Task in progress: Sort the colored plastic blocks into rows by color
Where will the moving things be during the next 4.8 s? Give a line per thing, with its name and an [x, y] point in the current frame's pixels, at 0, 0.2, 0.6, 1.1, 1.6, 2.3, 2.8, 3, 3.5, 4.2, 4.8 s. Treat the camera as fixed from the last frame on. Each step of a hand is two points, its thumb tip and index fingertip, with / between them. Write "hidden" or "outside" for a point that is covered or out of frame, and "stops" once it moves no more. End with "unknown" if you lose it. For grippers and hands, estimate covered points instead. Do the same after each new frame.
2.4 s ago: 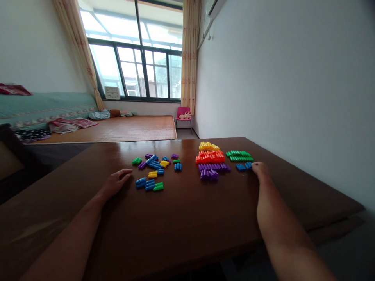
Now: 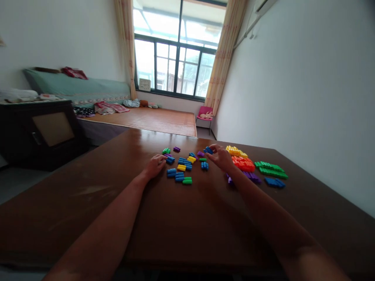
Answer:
blue plastic block: [209, 150] [248, 155] [282, 176] [277, 179] hidden hidden hidden hidden hidden hidden hidden
blue plastic block: [171, 173] [171, 173] [171, 173] [171, 173] [171, 173] [172, 167] [173, 165] [168, 165] [177, 160] [297, 181] [300, 181]
left hand: [166, 161]/[169, 160] [166, 162]/[168, 160] [165, 162]/[165, 161] [166, 162]/[166, 161] [166, 163]/[168, 162] [172, 170]/[174, 165] [174, 170]/[174, 163] [171, 168]/[172, 161] [182, 166]/[183, 157] [174, 154]/[174, 150] [169, 160]/[171, 158]
right hand: [207, 154]/[209, 149] [245, 157]/[248, 155] [280, 176]/[284, 178] [275, 178]/[279, 177] [275, 173]/[280, 171] [262, 168]/[260, 163] [258, 166]/[255, 161] [262, 168]/[259, 163] [249, 166]/[245, 161] [293, 179]/[298, 181] [277, 174]/[279, 172]

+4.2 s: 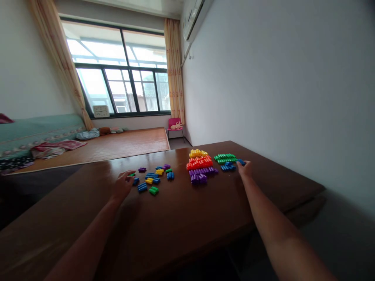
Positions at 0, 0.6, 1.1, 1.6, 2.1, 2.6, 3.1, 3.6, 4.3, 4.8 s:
blue plastic block: [240, 162] [243, 161] [245, 161] [240, 163] [232, 166] [232, 166] hidden hidden hidden hidden
blue plastic block: [171, 176] [171, 176] [171, 176] [171, 176] [171, 176] [171, 179] [210, 154] [231, 165] hidden hidden
blue plastic block: [135, 181] [135, 181] [135, 181] [135, 181] [135, 181] [135, 181] [135, 181] [135, 181] [135, 181] [144, 192]
left hand: [135, 177]/[136, 173] [134, 184]/[136, 182] [134, 185]/[137, 184] [133, 186]/[136, 184] [140, 186]/[142, 185] [138, 188]/[142, 186] [138, 187]/[141, 185] [138, 187]/[141, 186] [139, 188]/[140, 183] [150, 194]/[152, 186]
right hand: [238, 161]/[242, 161] [229, 161]/[231, 159] [243, 160]/[248, 161] unknown

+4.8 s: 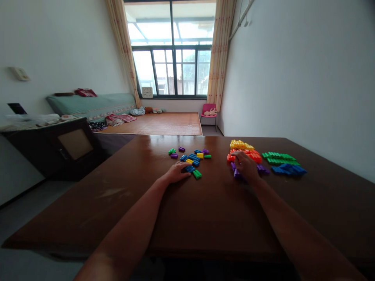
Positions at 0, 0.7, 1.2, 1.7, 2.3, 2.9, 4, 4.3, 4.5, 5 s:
blue plastic block: [190, 169] [201, 172] [275, 163] [286, 166] hidden hidden hidden hidden hidden hidden
blue plastic block: [185, 169] [202, 168] hidden hidden hidden hidden hidden hidden hidden hidden
left hand: [190, 172]/[191, 166] [199, 177]/[201, 163] [194, 170]/[195, 165] [194, 170]/[194, 168] [194, 170]/[194, 169] [194, 170]/[194, 169] [191, 166]/[191, 164] [180, 162]/[178, 155] [186, 167]/[187, 165] [182, 162]/[182, 166]
right hand: [237, 159]/[231, 155] [205, 175]/[202, 164] [275, 165]/[280, 164] [289, 160]/[292, 161] [293, 163]/[295, 165] [292, 164]/[294, 164] [296, 158]/[295, 158] [280, 156]/[278, 154] [268, 156]/[267, 153] [192, 159]/[187, 155]

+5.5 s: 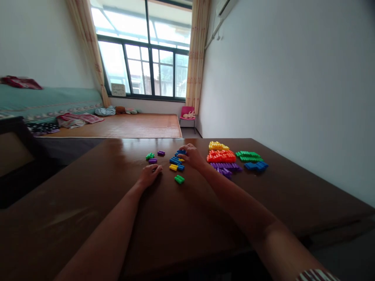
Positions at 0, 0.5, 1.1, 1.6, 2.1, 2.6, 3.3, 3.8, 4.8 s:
blue plastic block: [181, 153] [263, 172] [256, 172] stops
blue plastic block: [177, 162] [177, 162] [177, 162] [177, 162] [173, 163] [169, 167] [179, 173] [182, 169] [196, 166]
blue plastic block: [173, 161] [173, 161] [173, 161] [173, 161] [170, 165] [167, 170] [172, 173] [162, 168] [165, 172]
right hand: [180, 154]/[181, 150] [263, 170]/[267, 173] [259, 170]/[261, 173] [216, 171]/[210, 168] [171, 163]/[172, 158] [170, 161]/[172, 163] [179, 169]/[179, 169] [182, 167]/[181, 167] [200, 169]/[199, 162]

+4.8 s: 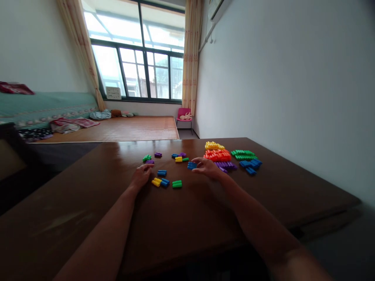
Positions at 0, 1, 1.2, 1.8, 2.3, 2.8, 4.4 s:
blue plastic block: [192, 165] [257, 171] stops
yellow plastic block: [179, 159] [179, 159] [179, 159] [179, 159] [179, 163] [171, 163] hidden
left hand: [152, 168]/[155, 166] [153, 170]/[155, 167] [153, 170]/[156, 168] [157, 174]/[161, 172] [157, 173]/[160, 172] [161, 170]/[164, 167] [160, 167]/[160, 167]
right hand: [196, 169]/[195, 161] [260, 172]/[262, 170] [263, 172]/[263, 168] [186, 173]/[182, 166] [179, 165]/[179, 161] [174, 162]/[173, 162] unknown

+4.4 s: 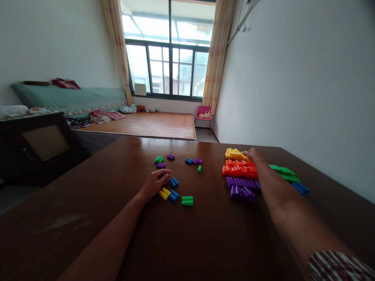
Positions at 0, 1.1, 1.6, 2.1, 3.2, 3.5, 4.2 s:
green plastic block: [187, 201] [187, 201] [187, 201] [187, 201] [245, 165] [260, 159] hidden
green plastic block: [159, 160] [159, 160] [166, 168] [186, 180] stops
purple plastic block: [161, 165] [161, 165] hidden hidden [197, 186] stops
purple plastic block: [171, 157] hidden hidden hidden [188, 171] stops
purple plastic block: [197, 162] hidden hidden hidden [195, 176] stops
left hand: [171, 174]/[172, 173] [155, 166]/[158, 163] [158, 167]/[160, 163] [178, 179]/[181, 175] [180, 181]/[182, 180] stops

